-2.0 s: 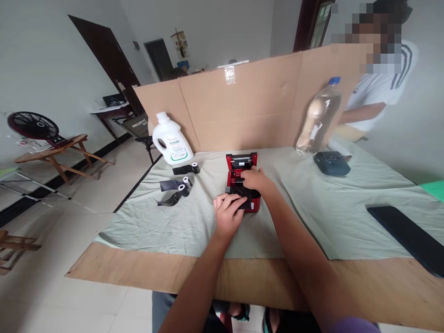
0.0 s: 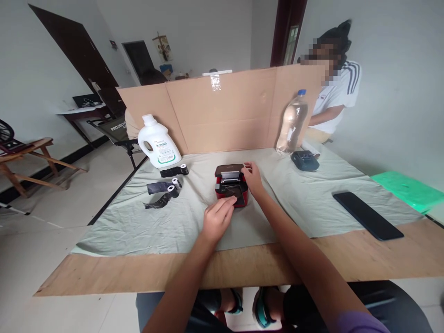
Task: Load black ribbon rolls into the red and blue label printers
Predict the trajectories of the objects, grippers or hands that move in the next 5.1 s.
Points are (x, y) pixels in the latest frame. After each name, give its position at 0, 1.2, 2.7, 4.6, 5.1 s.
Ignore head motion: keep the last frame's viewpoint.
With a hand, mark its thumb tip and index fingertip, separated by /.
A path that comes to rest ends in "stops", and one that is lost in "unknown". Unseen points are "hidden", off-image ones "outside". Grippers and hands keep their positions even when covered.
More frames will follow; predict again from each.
red label printer: (232, 187) (233, 187) (233, 186) (228, 178) (169, 164)
left hand: (231, 205)/(239, 200) (218, 177)/(220, 175) (217, 180)/(220, 178) (215, 174)/(215, 165) (156, 158)/(158, 154)
right hand: (243, 168)/(243, 164) (245, 174)/(240, 169) (245, 177)/(241, 171) (227, 191)/(228, 175) unknown

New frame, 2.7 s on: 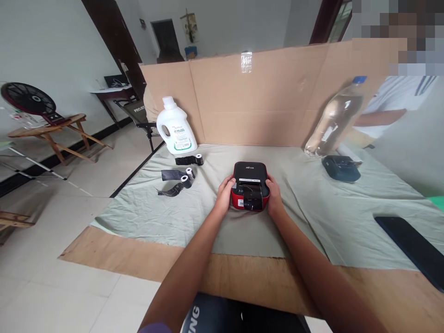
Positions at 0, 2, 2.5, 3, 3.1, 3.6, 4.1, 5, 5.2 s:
red label printer: (250, 187) (246, 177) (186, 153) stops
blue label printer: (341, 168) (341, 168) (341, 168) (341, 168) (341, 168) (338, 165) (284, 168) (261, 190) (262, 192)
left hand: (234, 179)/(237, 176) (233, 172)/(234, 161) (173, 146)/(175, 141) (168, 147)/(168, 141) (177, 151)/(179, 144) (246, 223)/(254, 209) (247, 224)/(255, 214) (247, 233)/(252, 229) (246, 234)/(252, 229)
right hand: (267, 179)/(262, 172) (244, 193)/(247, 174) unknown

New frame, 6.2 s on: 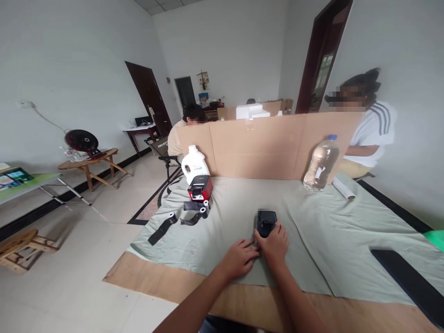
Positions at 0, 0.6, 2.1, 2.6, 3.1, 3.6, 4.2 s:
blue label printer: (266, 223) (267, 221) (266, 225) (267, 228) (266, 231) (268, 234) (261, 234)
left hand: (253, 263)/(262, 257) (256, 257)/(251, 232) (255, 229)/(258, 215) (254, 233)/(255, 217) (255, 234)/(256, 219) (254, 235)/(257, 219) (249, 234)/(252, 220)
right hand: (259, 229)/(277, 220) (260, 227)/(278, 220) (262, 234)/(275, 217) (263, 236)/(276, 218) (263, 238)/(277, 221) (265, 239)/(277, 219) (260, 240)/(270, 222)

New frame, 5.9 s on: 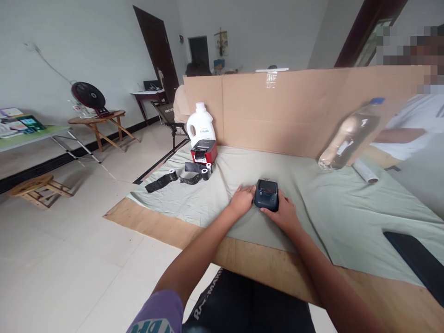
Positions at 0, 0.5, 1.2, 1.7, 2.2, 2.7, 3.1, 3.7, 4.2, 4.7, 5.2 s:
black ribbon roll with print marks: hidden hidden hidden (268, 184) (268, 184) (267, 188) (265, 185) (191, 190) (191, 185) stops
left hand: (251, 197)/(257, 188) (250, 197)/(257, 188) (257, 192)/(260, 185) stops
right hand: (262, 207)/(275, 189) (262, 208)/(275, 189) (266, 206)/(276, 189) (283, 187)/(275, 178) (276, 179)/(273, 183) (269, 187)/(265, 186) (271, 187)/(267, 184) (197, 185)/(195, 181) (197, 187)/(199, 183) (211, 166)/(214, 172) (213, 168)/(210, 167)

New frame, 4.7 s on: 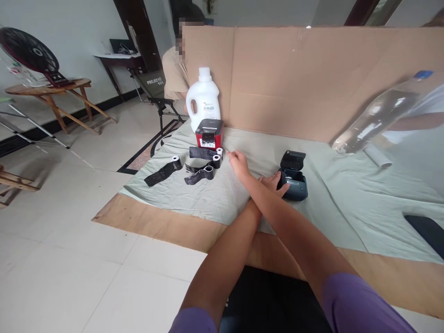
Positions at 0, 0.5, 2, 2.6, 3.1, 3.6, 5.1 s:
blue label printer: (293, 180) (292, 179) (307, 184) (307, 182) (304, 181) (303, 180) (300, 186)
black ribbon roll: (165, 171) (165, 171) (292, 181) (295, 183) (293, 183) (292, 184) (297, 192)
right hand: (227, 152)/(230, 159) (226, 153)/(222, 152) (300, 168)/(292, 169) (297, 170)/(289, 170) (294, 174)/(288, 172) (296, 174)/(289, 172) (303, 178)/(300, 173)

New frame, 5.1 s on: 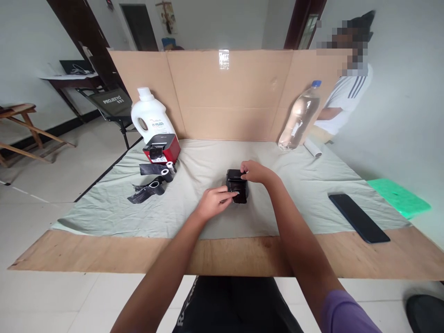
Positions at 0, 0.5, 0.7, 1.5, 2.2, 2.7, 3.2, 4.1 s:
left hand: (230, 195)/(237, 194) (231, 196)/(238, 194) (231, 195)/(238, 191) (220, 187)/(231, 178) (222, 184)/(232, 179) (222, 186)/(230, 175) (228, 185)/(232, 183) (232, 191)/(234, 180)
right hand: (244, 177)/(242, 174) (241, 180)/(241, 169) (240, 180)/(241, 173) (242, 181)/(238, 176) (242, 179)/(240, 175) (248, 188)/(244, 176) (223, 195)/(243, 178) unknown

